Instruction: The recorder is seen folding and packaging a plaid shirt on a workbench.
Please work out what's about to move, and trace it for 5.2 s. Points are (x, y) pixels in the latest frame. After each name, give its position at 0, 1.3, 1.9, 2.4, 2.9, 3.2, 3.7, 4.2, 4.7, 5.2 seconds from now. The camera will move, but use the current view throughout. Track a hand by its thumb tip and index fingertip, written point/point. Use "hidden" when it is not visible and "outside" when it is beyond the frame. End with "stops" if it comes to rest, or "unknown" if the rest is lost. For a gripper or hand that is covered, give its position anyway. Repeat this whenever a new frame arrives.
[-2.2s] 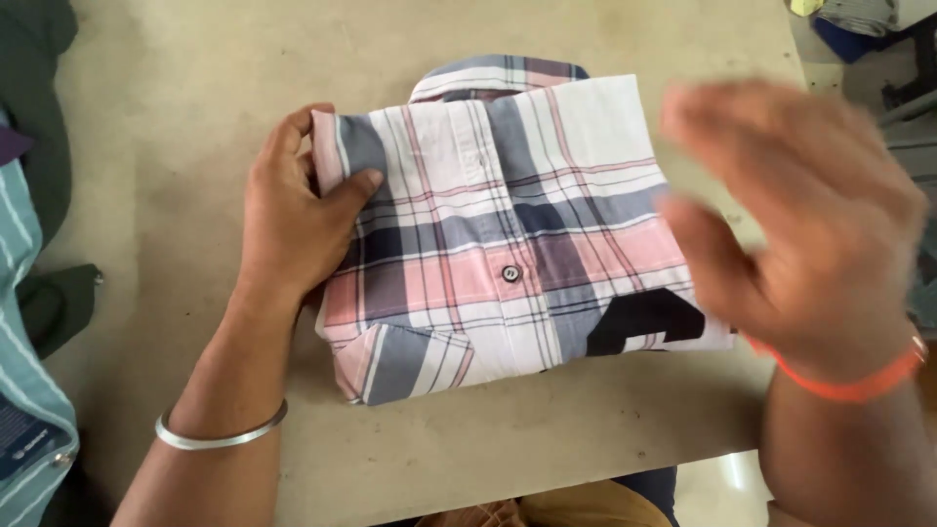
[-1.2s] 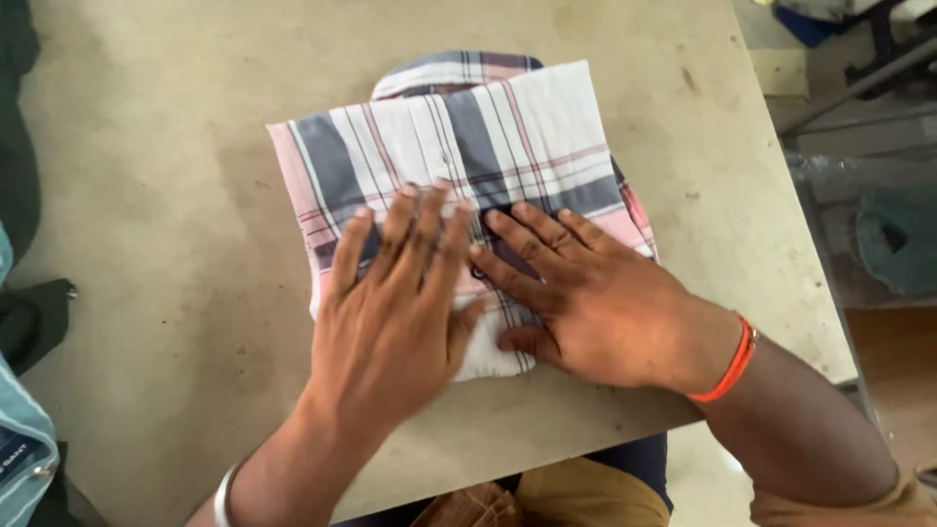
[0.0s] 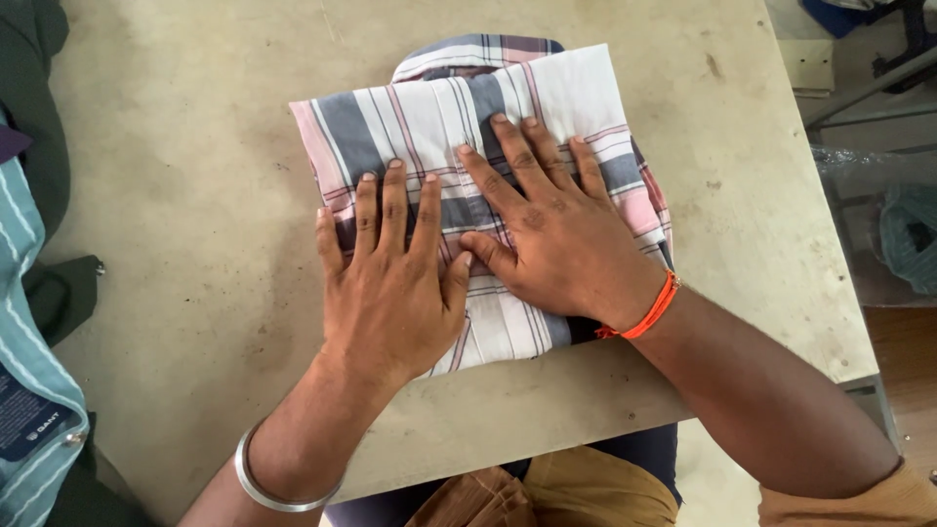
left hand: (460, 259)/(427, 179) (504, 296)/(428, 182) (504, 297)/(429, 185) (483, 246)/(431, 166) (487, 164)/(445, 151) (492, 177)/(442, 147) (453, 172)/(446, 166) (442, 175)/(439, 174) (437, 174)/(445, 165) (440, 174)/(447, 169)
right hand: (467, 239)/(463, 149) (495, 219)/(506, 124) (521, 176)/(532, 113) (525, 175)/(526, 146) (529, 171)/(529, 151) (525, 173)/(524, 151) (519, 163)/(514, 135) (462, 183)/(473, 160) stops

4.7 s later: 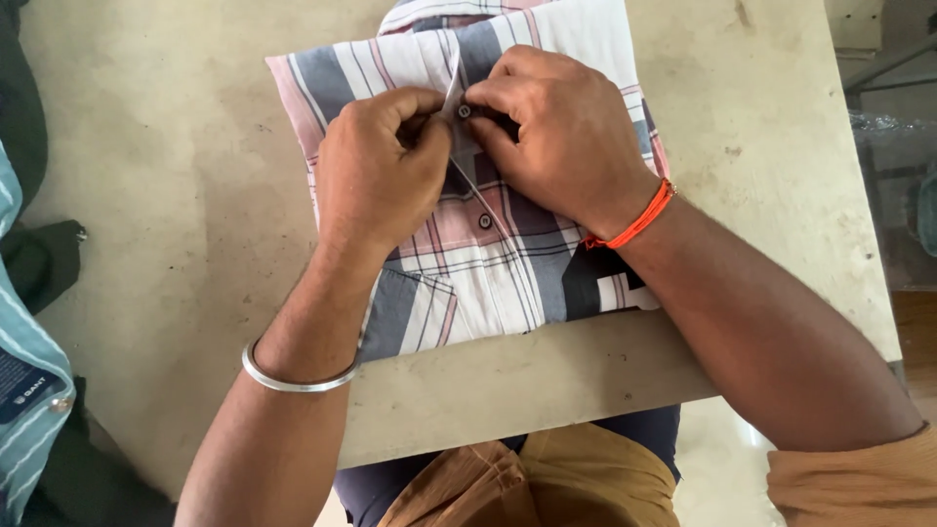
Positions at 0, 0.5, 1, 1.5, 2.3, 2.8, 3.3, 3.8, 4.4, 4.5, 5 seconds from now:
left hand: (437, 120)/(446, 110) (440, 120)/(448, 115) (441, 110)/(447, 117) (440, 118)/(444, 110) (440, 118)/(440, 112) (440, 118)/(449, 112) (441, 116)/(448, 107) (432, 132)/(449, 110) (441, 130)/(451, 124) (441, 132)/(450, 127) (444, 140)/(454, 137)
right hand: (473, 126)/(474, 101) (469, 124)/(472, 100) (470, 120)/(474, 100) (469, 119)/(465, 102) (468, 117)/(456, 97) (468, 123)/(464, 105) (469, 116)/(465, 99) (467, 121)/(444, 88) (468, 125)/(468, 112) stops

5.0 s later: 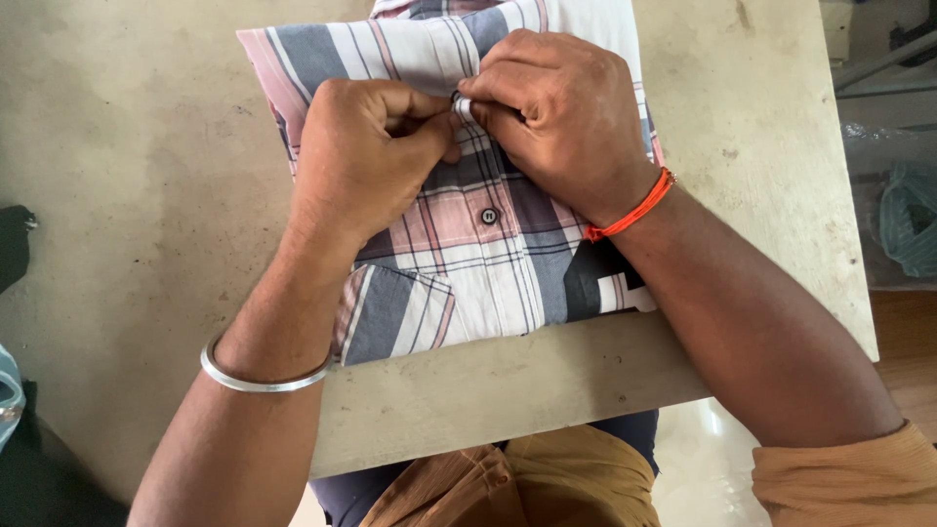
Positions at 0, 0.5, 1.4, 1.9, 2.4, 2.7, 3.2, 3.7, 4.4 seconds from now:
pink, grey and white plaid shirt: (470, 167) (470, 168) (471, 168) (469, 168) (472, 166) (473, 165) (469, 169) (477, 171) (487, 158)
left hand: (446, 123)/(455, 121) (439, 121)/(452, 110) (459, 124)/(449, 106) (454, 126)/(446, 88) (449, 140)/(430, 138) (447, 139)/(442, 110) (460, 134)/(445, 63) (471, 146)/(428, 13) (472, 133)/(431, 4)
right hand: (486, 105)/(476, 98) (494, 104)/(464, 89) (478, 103)/(484, 97) (485, 93)/(482, 88) (485, 98)/(481, 92) (493, 87)/(488, 85) (476, 137)/(465, 30) (485, 159)/(487, 43) (479, 329)/(495, 218)

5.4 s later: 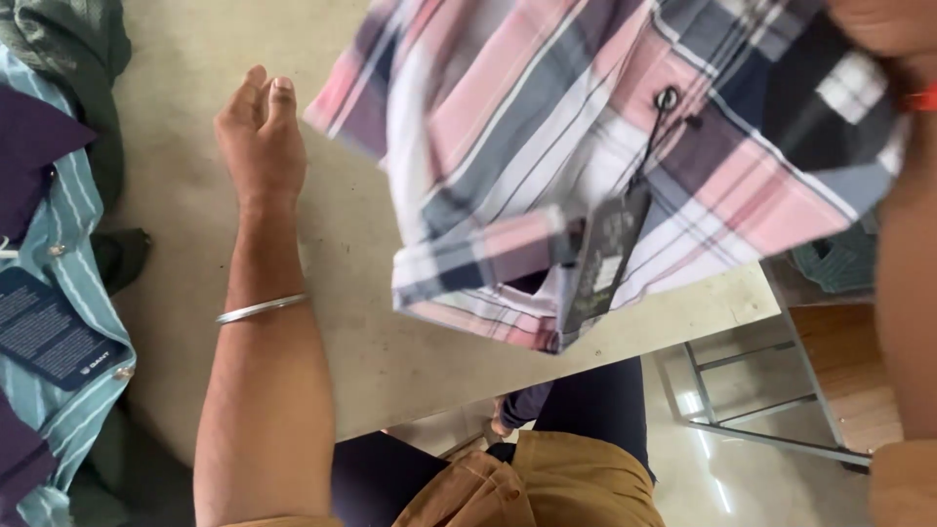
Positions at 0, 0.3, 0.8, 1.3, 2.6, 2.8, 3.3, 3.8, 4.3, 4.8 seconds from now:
pink, grey and white plaid shirt: (615, 146) (604, 150) (515, 194) (507, 183) (496, 194) (496, 196) (510, 202) (519, 195) (531, 192) (531, 192)
left hand: (280, 77)/(261, 67) (281, 66)/(267, 53) (257, 60)/(274, 62) (264, 65)/(282, 66) (272, 53)/(291, 56) (273, 55)/(291, 58) (274, 53)/(292, 57) (276, 52)/(293, 54) (176, 65)/(192, 66) (338, 444)/(325, 447)
right hand: (768, 25)/(760, 15) (701, 100)/(692, 103) (607, 289)/(634, 240) (461, 303)/(435, 230) (523, 184)/(520, 137) (524, 185)/(523, 132) (542, 251)/(565, 192) (465, 254)/(473, 181) (474, 260)/(479, 188) (484, 261)/(492, 193)

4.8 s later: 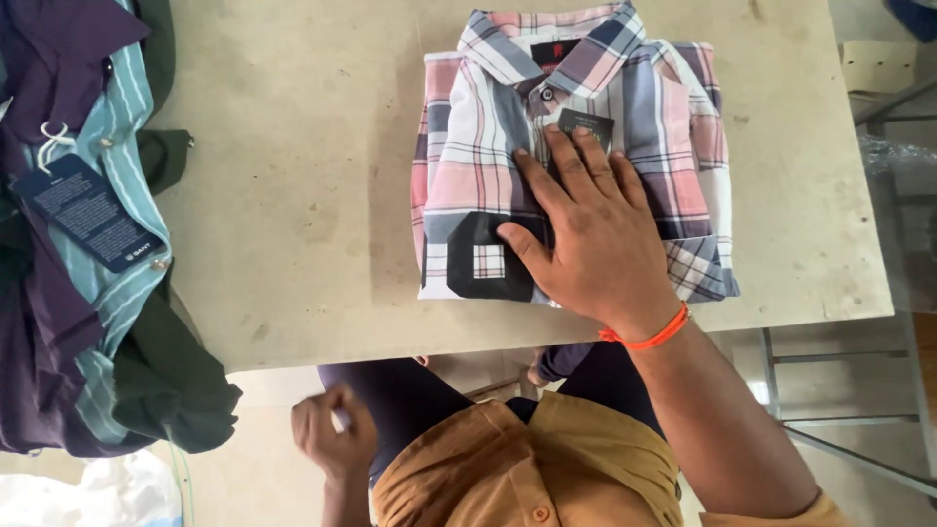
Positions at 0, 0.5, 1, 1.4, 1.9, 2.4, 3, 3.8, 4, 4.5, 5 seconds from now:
clear plastic bag with red logo: hidden hidden (299, 379) (283, 444) (436, 410) (549, 319) (497, 327) (491, 352) (486, 342) (461, 366) (477, 257)
left hand: (345, 391)/(332, 391) (348, 344)/(326, 341) (312, 374)/(303, 368) (330, 418)/(322, 400) (370, 460)/(370, 432) (342, 413)/(359, 330) (326, 402)/(306, 360) (241, 396)/(261, 356) (243, 365)/(264, 334) (197, 329)/(184, 301) (303, 383)/(283, 336)
right hand: (501, 227)/(522, 156) (505, 226)/(525, 156) (509, 231)/(529, 160) (527, 277)/(591, 171) (551, 391)/(531, 339) (656, 463)/(653, 379) (806, 375)/(678, 282) (725, 329)/(709, 318) (707, 335)/(690, 323) (707, 336)/(689, 325) (681, 276)/(666, 263)

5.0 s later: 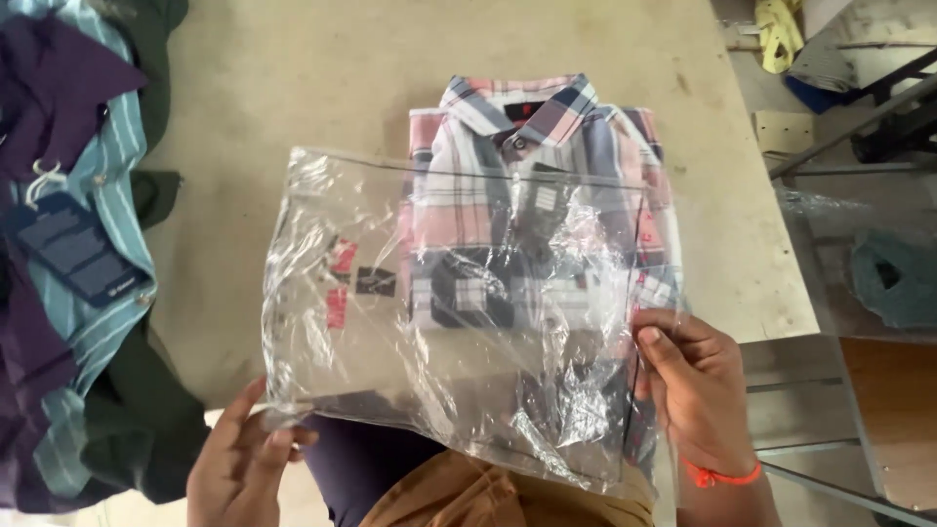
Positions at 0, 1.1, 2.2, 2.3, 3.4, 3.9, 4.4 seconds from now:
pink, grey and white plaid shirt: (539, 209) (566, 226) (654, 234) (656, 234) (669, 216) (615, 215) (643, 169)
clear plastic bag with red logo: (461, 310) (372, 274) (374, 113) (370, 108) (348, 92) stops
left hand: (278, 438)/(259, 387) (178, 411)/(171, 400) (473, 225)/(443, 150) (464, 213)/(438, 145) (437, 187)/(436, 144) (423, 181)/(429, 139) (425, 178)/(430, 145)
right hand: (653, 331)/(638, 318) (549, 281)/(559, 204) (652, 263)/(664, 208) (652, 263)/(664, 207) (617, 263)/(639, 230) (559, 253)/(591, 229) (643, 225)/(678, 205)

